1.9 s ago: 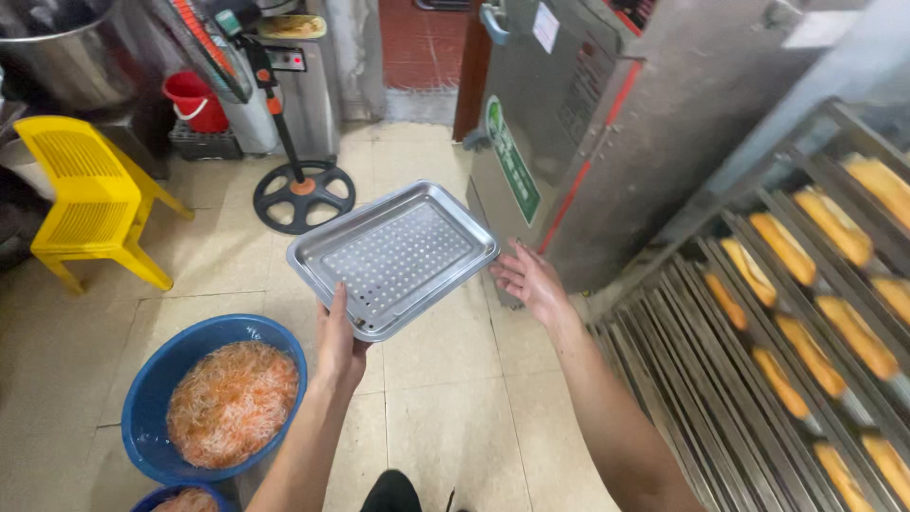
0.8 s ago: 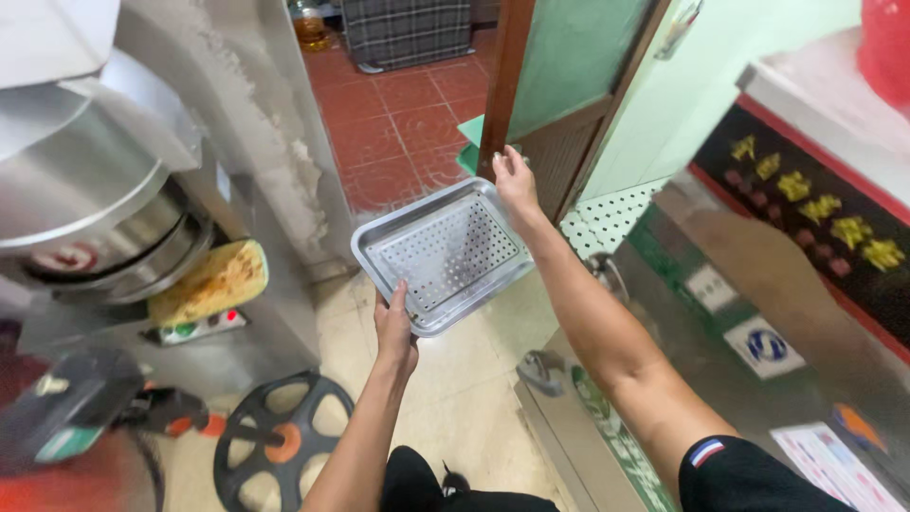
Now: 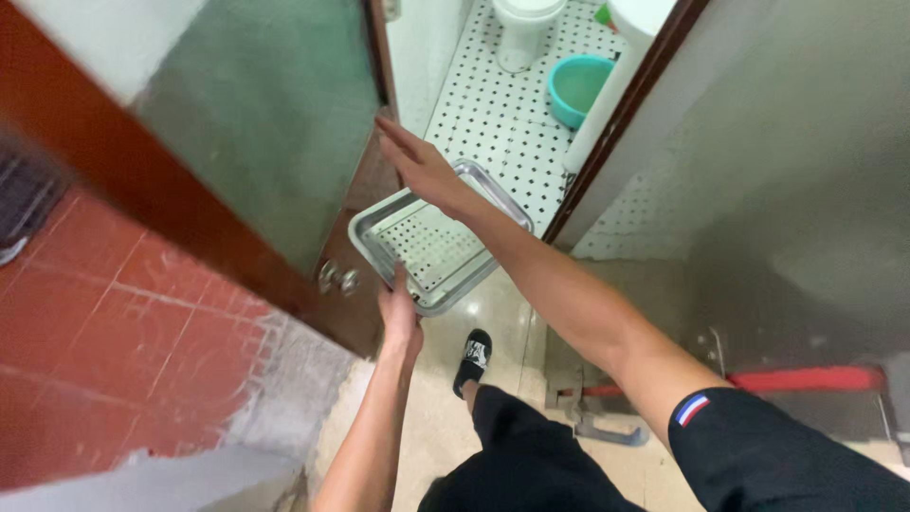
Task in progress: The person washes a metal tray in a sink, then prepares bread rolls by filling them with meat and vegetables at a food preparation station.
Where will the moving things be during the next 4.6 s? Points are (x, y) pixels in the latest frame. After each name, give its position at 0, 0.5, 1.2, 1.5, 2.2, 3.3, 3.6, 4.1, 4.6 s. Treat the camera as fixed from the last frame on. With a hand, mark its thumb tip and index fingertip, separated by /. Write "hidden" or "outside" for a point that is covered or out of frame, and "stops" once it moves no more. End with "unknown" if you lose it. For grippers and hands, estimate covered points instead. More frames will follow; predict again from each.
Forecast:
perforated metal tray: (438, 239) (480, 65) outside outside (638, 17) hidden hidden (645, 14) (645, 14)
gray dishcloth: hidden hidden (598, 139) (598, 139) hidden (592, 206) (594, 198) (605, 103) outside
left hand: (398, 265)/(398, 257) (446, 53)/(440, 55) outside outside outside (551, 117)/(559, 124) (550, 116)/(558, 126) (562, 106)/(562, 110) (611, 31)/(610, 44)
right hand: (383, 142)/(377, 117) (567, 25)/(556, 29) outside outside outside (584, 197)/(584, 206) (592, 194)/(592, 197) (622, 93)/(622, 95) outside

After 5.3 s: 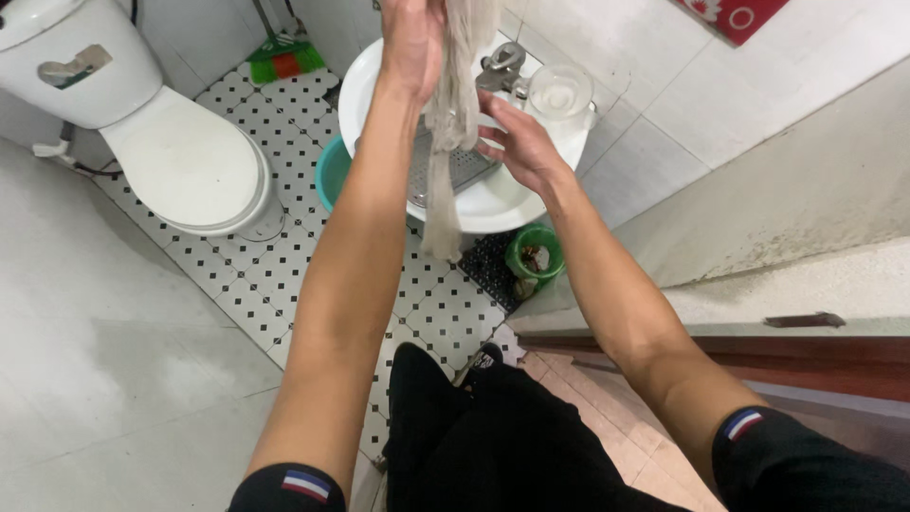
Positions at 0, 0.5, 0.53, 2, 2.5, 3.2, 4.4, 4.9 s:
perforated metal tray: (452, 164) (452, 164) (452, 164) (452, 164) (409, 161) (410, 122) (419, 127) (407, 108)
gray dishcloth: (454, 114) (438, 123) (438, 124) (439, 150) (446, 158) (457, 126) (464, 173) (383, 96)
right hand: (490, 109)/(475, 91) (427, 158)/(438, 145) (425, 169)/(439, 155) (478, 109)/(469, 110) (451, 151)/(455, 140) (459, 120)/(462, 106) (459, 178)/(451, 181) (386, 127)/(381, 110)

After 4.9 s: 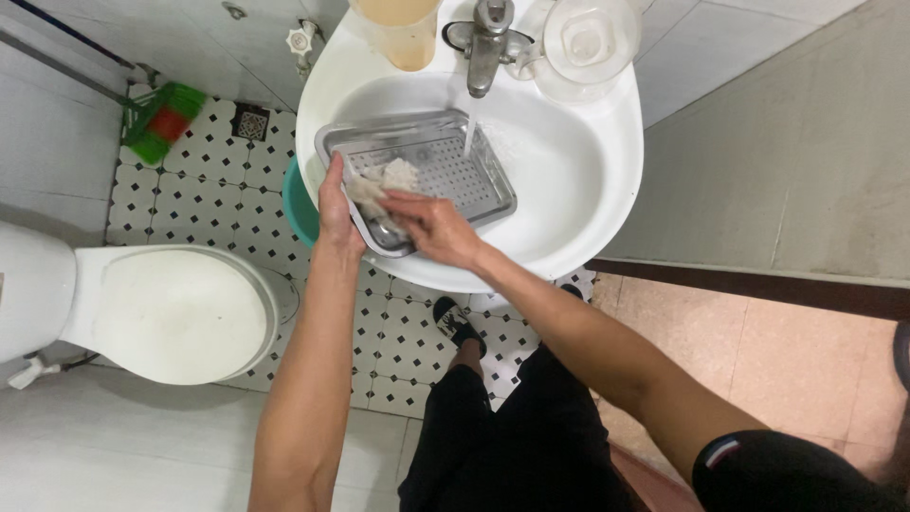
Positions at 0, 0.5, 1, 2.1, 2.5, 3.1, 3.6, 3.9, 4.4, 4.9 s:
perforated metal tray: (418, 178) (409, 178) (408, 169) (384, 155) (443, 159) (357, 158) (339, 159) (349, 160) (460, 177) (513, 177)
gray dishcloth: (384, 185) (371, 195) (403, 190) (545, 157) (530, 160) (511, 163) (514, 161) (514, 154) (518, 159) (522, 163)
left hand: (338, 156)/(371, 146) (323, 153)/(361, 138) (326, 134)/(358, 122) (311, 147)/(312, 132) (352, 148)/(339, 140) (274, 131)/(277, 133) (256, 129)/(263, 143) (267, 131)/(276, 139) (356, 142)/(362, 145) (433, 142)/(425, 156)
right hand: (411, 220)/(392, 204) (395, 227)/(375, 202) (418, 219)/(400, 201) (494, 159)/(491, 150) (530, 179)/(532, 151) (490, 207)/(487, 177) (481, 177)/(465, 158) (470, 159)/(470, 146) (551, 191)/(553, 181) (591, 211)/(599, 197)

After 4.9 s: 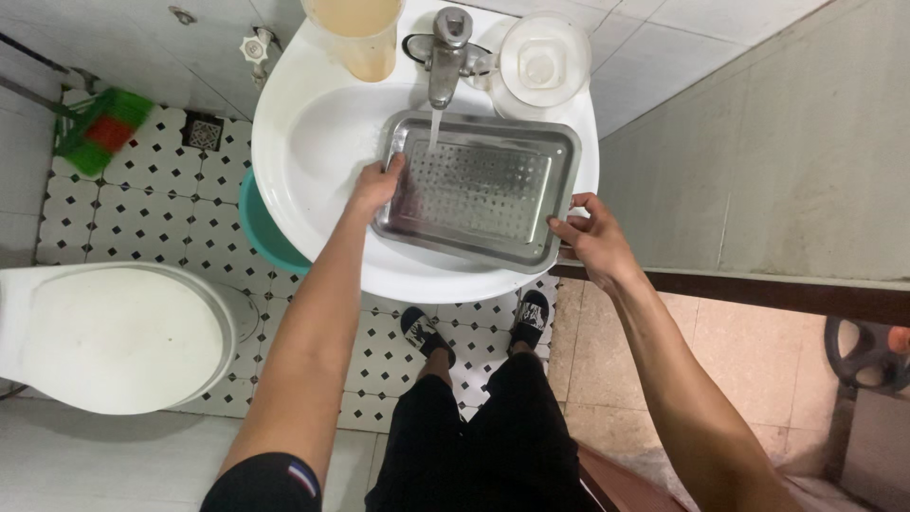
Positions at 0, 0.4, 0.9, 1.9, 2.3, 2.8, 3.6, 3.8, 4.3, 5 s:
perforated metal tray: (476, 189) (388, 179) (334, 145) (456, 132) (449, 137) (510, 119) outside outside outside outside
left hand: (396, 154)/(388, 168) (302, 169)/(303, 168) (275, 153)/(269, 109) (345, 146)/(322, 112) (326, 107)/(347, 70) (293, 136)/(311, 125) outside outside outside outside
right hand: (551, 222)/(558, 209) (483, 198)/(484, 182) (473, 88)/(448, 20) (518, 151)/(525, 146) (520, 149)/(527, 151) (566, 178)/(568, 183) outside outside outside outside

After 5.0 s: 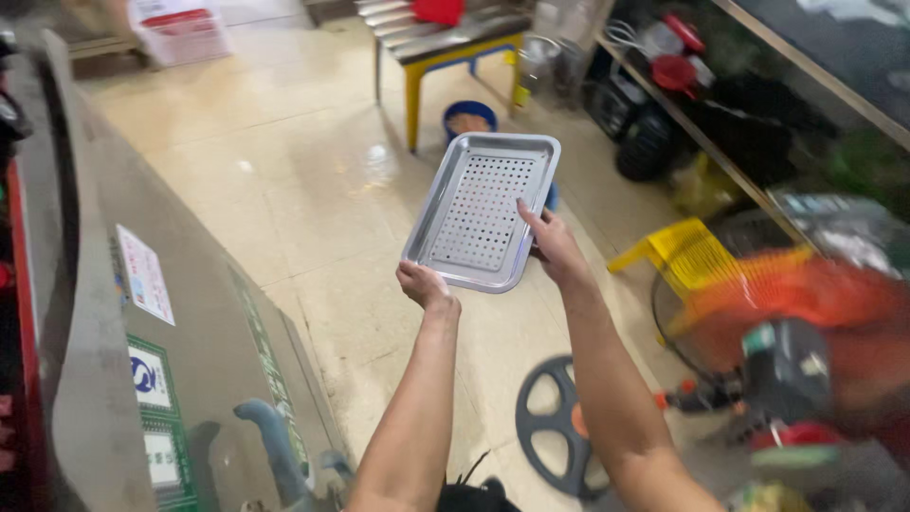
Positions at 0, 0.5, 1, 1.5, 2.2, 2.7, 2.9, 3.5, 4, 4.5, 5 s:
perforated metal tray: (483, 210) (329, 38) outside outside outside outside outside outside hidden hidden hidden
left hand: (402, 263)/(411, 257) (302, 101)/(311, 104) outside outside outside outside outside outside outside outside outside
right hand: (520, 209)/(516, 210) (379, 56)/(377, 68) outside outside outside outside outside outside outside outside outside

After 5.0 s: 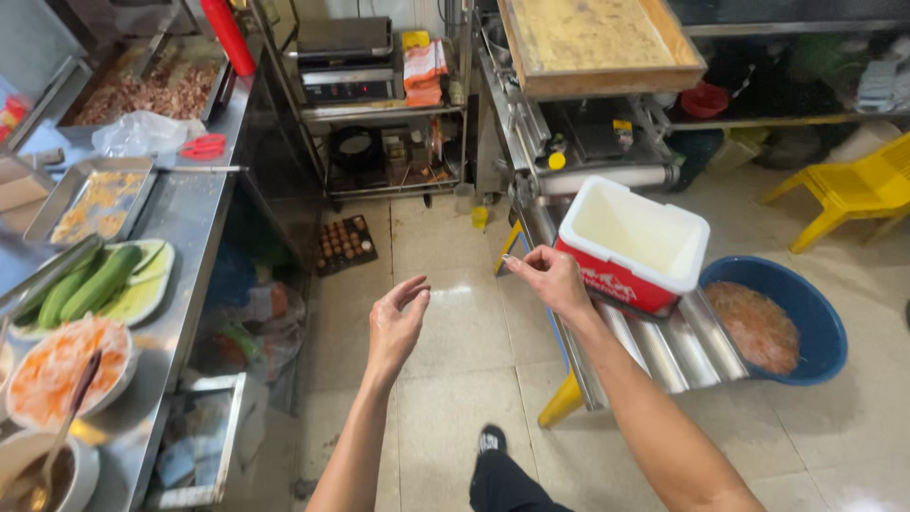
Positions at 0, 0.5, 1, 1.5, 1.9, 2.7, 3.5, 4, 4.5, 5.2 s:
left hand: (422, 292)/(420, 276) (374, 126)/(364, 111) (374, 44)/(364, 32) (299, 51)/(301, 65) (304, 67)/(304, 73) (458, 67)/(472, 64) (664, 316)/(684, 330) outside unknown
right hand: (510, 264)/(521, 271) (434, 117)/(430, 103) (420, 30)/(415, 32) (360, 34)/(359, 45) (355, 30)/(357, 46) (503, 81)/(499, 90) (687, 409)/(676, 403) outside unknown

